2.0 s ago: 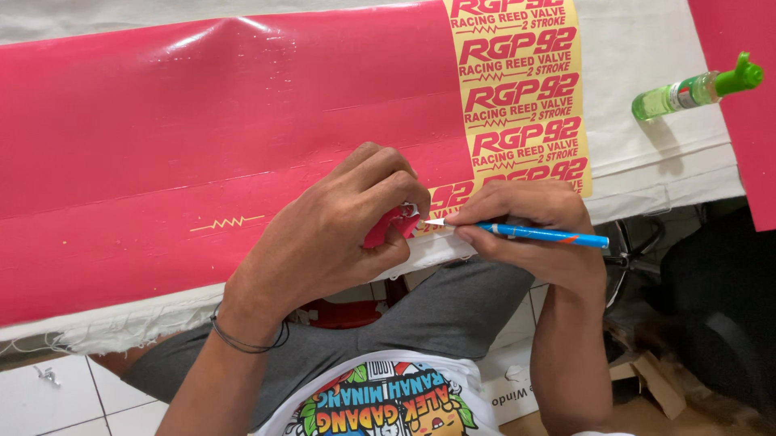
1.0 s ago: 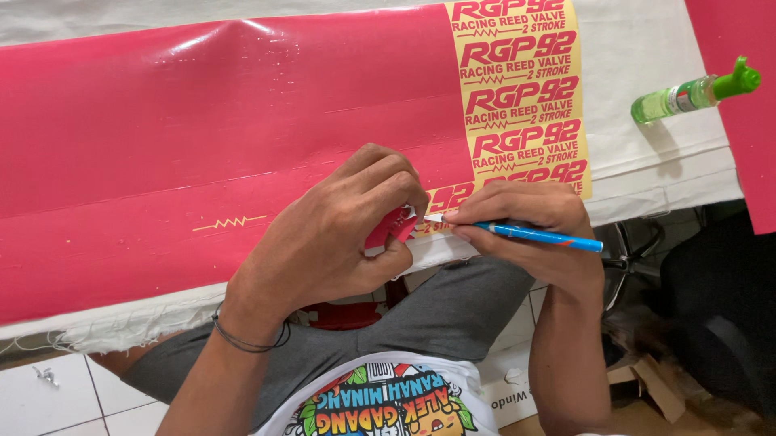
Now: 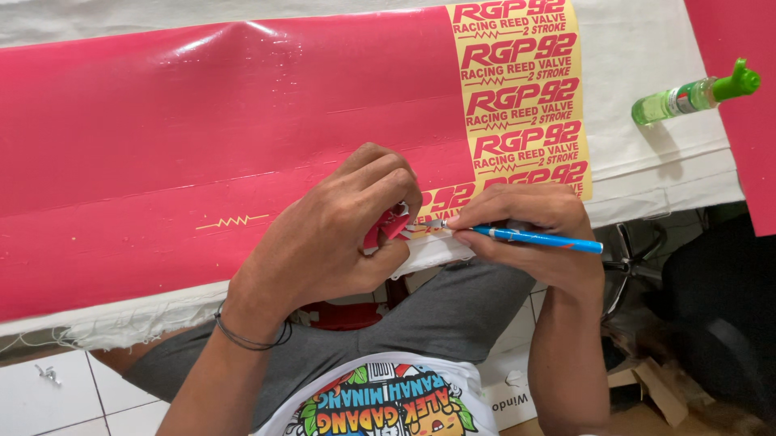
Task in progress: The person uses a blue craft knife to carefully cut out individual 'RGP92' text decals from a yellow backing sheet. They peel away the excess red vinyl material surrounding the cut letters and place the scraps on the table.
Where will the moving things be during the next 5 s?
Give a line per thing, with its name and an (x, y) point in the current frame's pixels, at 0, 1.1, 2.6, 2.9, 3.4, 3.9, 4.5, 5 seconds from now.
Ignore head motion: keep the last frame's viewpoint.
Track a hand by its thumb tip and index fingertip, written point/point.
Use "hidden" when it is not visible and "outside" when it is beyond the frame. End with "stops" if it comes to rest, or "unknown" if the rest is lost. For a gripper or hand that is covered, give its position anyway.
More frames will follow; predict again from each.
blue craft knife: (517, 236) (510, 234) (506, 223) (501, 225) (492, 225) (491, 227) (491, 234) (494, 234)
crumpled red vinyl scrap: (387, 226) (377, 233) (367, 231) (367, 235) (364, 238) (363, 240) (360, 245) (357, 246)
left hand: (397, 232)/(408, 217) (383, 242)/(396, 220) (373, 239)/(380, 220) (379, 246)/(374, 232) (381, 247)/(374, 235) (378, 249)/(366, 244) (378, 250)/(361, 248) (380, 248)/(354, 250)
right hand: (453, 240)/(451, 228) (449, 240)/(450, 224) (443, 217)/(442, 202) (435, 223)/(439, 207) (427, 227)/(430, 214) (427, 228)/(432, 214) (425, 237)/(428, 225) (425, 236)/(430, 223)

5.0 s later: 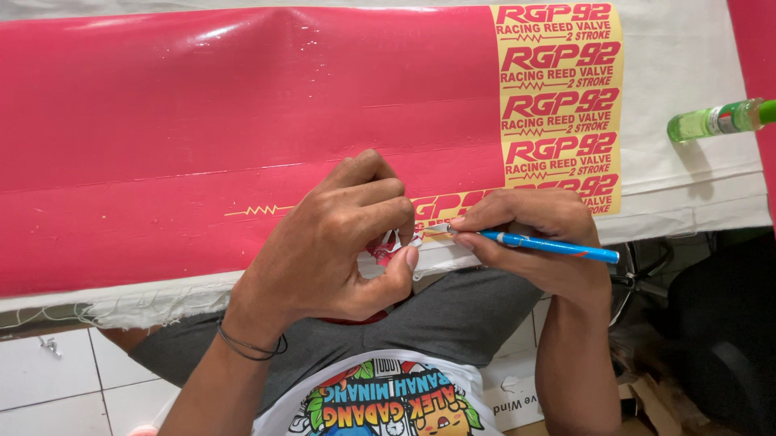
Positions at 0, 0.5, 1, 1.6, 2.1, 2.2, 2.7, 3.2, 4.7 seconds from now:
blue craft knife: (525, 242) (522, 239) (512, 240) (513, 242) (504, 242) (502, 242) (500, 243) (498, 245) (482, 250)
crumpled red vinyl scrap: (390, 245) (385, 243) (390, 236) (374, 235) (367, 237) (366, 238) (365, 238) (359, 239) (327, 251)
left hand: (413, 249)/(386, 249) (415, 234)/(379, 242) (390, 235)/(364, 245) (377, 231)/(350, 247) (371, 231)/(338, 252) (370, 231)/(337, 250) (361, 229)/(330, 256) (347, 225)/(327, 255) (262, 228)/(301, 266)
right hand: (453, 239)/(459, 226) (461, 233)/(461, 221) (451, 242)/(453, 224) (461, 237)/(458, 226) (453, 253)/(452, 230) (452, 255)/(449, 230) (451, 258)/(447, 230) (448, 265)/(448, 237) (432, 247)/(426, 236)

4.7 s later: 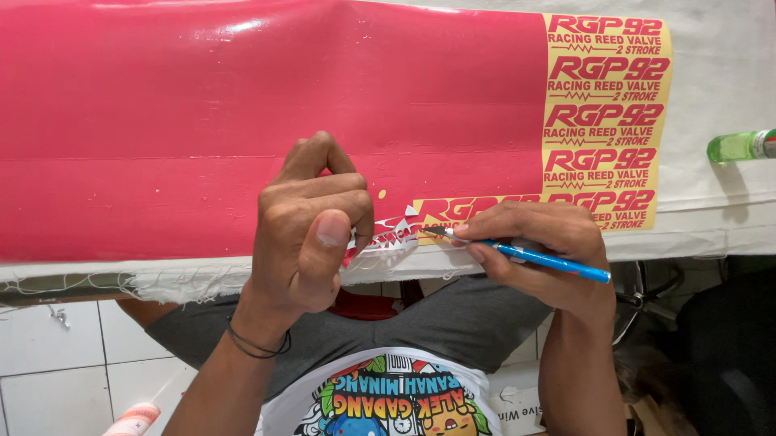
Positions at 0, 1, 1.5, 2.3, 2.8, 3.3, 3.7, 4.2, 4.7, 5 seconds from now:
blue craft knife: (519, 253) (523, 244) (520, 246) (521, 245) (520, 241) (670, 177) outside (753, 246) (706, 241) (634, 206)
crumpled red vinyl scrap: (378, 240) outside outside outside outside hidden hidden hidden hidden hidden
right hand: (468, 246)/(463, 235) (477, 241)/(469, 227) (469, 241)/(461, 230) (469, 237)/(463, 227) (470, 235)/(462, 224) (684, 152)/(657, 127) outside (775, 224)/(754, 185) (667, 188)/(658, 181) (589, 165)/(580, 165)

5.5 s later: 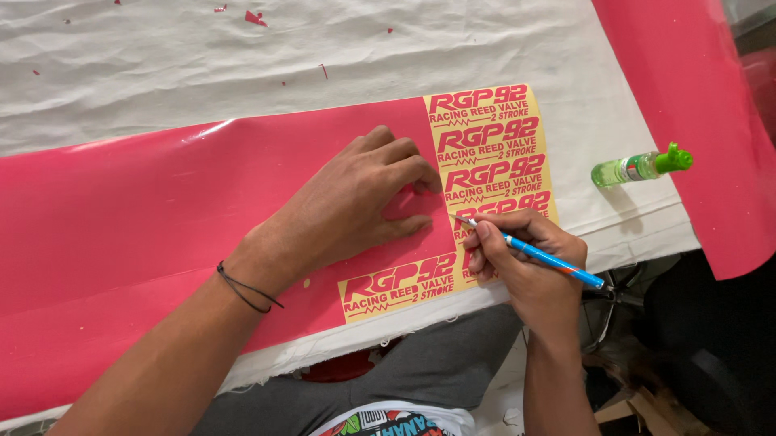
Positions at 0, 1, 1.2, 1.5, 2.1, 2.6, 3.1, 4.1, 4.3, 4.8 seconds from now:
blue craft knife: (527, 249) (534, 262) (526, 261) (527, 261) (518, 257) (518, 256) (513, 266) (526, 267) stops
small red vinyl strip: (444, 223) (445, 236) (443, 239) (439, 242) (436, 244) stops
left hand: (432, 224)/(430, 196) (433, 225)/(427, 230) (428, 230)/(423, 232) (427, 235)/(419, 233) (424, 236)/(413, 238) stops
right hand: (484, 222)/(478, 223) (485, 236)/(483, 234) (475, 240)/(474, 231) (479, 237)/(478, 231) (471, 237)/(468, 229) (472, 234)/(468, 226) (461, 255)/(461, 242) (471, 248)/(475, 241) stops

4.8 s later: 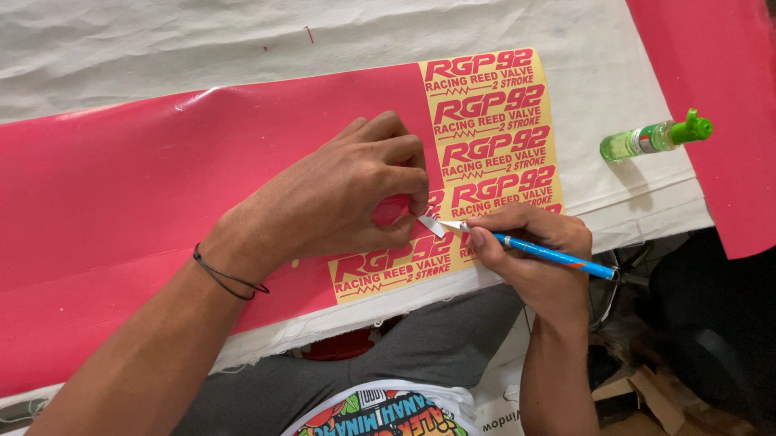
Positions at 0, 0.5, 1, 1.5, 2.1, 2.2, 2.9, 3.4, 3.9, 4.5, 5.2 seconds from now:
blue craft knife: (529, 247) (532, 249) (533, 250) (530, 252) (524, 250) (526, 250) (531, 245) (521, 247) (515, 252) (517, 253) (512, 257)
small red vinyl strip: (430, 224) (429, 226) (430, 225) (429, 228) (424, 229) (422, 227) (415, 225) (409, 227) (404, 226) stops
left hand: (421, 215)/(410, 213) (418, 219)/(411, 214) (428, 232)/(410, 215) (433, 225)/(411, 212) (426, 219)/(412, 211) (424, 219)/(411, 211) (410, 219)/(407, 215) (394, 222)/(398, 219) (387, 224)/(386, 220) (385, 229)/(386, 219) (383, 231)/(384, 221)
right hand: (472, 230)/(476, 224) (474, 230)/(479, 228) (475, 232)/(478, 229) (472, 235)/(474, 232) (468, 235)/(470, 228) (471, 235)/(473, 227) (480, 215)/(479, 212) (467, 224)/(469, 222) (460, 234)/(463, 234) stops

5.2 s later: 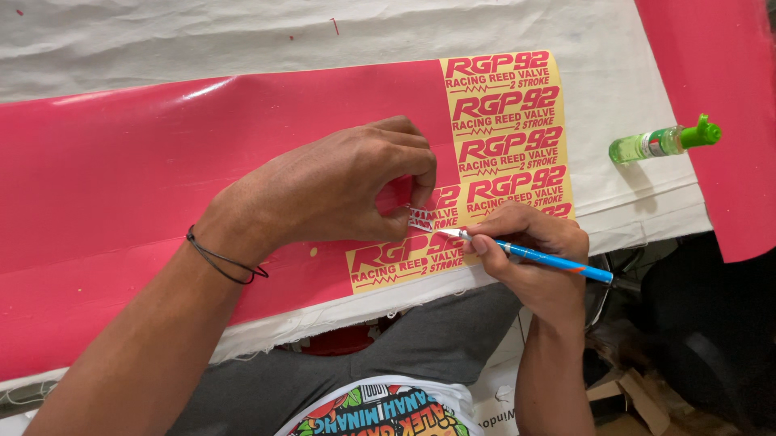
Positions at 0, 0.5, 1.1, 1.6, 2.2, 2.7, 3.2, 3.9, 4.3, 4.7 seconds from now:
blue craft knife: (526, 253) (523, 251) (530, 252) (517, 240) (517, 239) (525, 249) (523, 251) (510, 254) (510, 254) (504, 255)
left hand: (402, 223)/(405, 213) (396, 221)/(399, 212) (395, 203)/(396, 202) (392, 217)/(399, 215) (394, 222)/(398, 214) (408, 222)/(391, 231) (419, 227)/(388, 227) (410, 229)/(412, 206) (402, 221)/(414, 203) (399, 217)/(415, 202)
right hand: (473, 234)/(475, 232) (471, 232)/(473, 227) (480, 229)/(483, 222) (468, 213)/(469, 210) (463, 216)/(464, 209) (469, 229)/(473, 228) (466, 230)/(470, 228) (451, 240)/(451, 233) (453, 240)/(455, 234) (445, 242)/(447, 231)

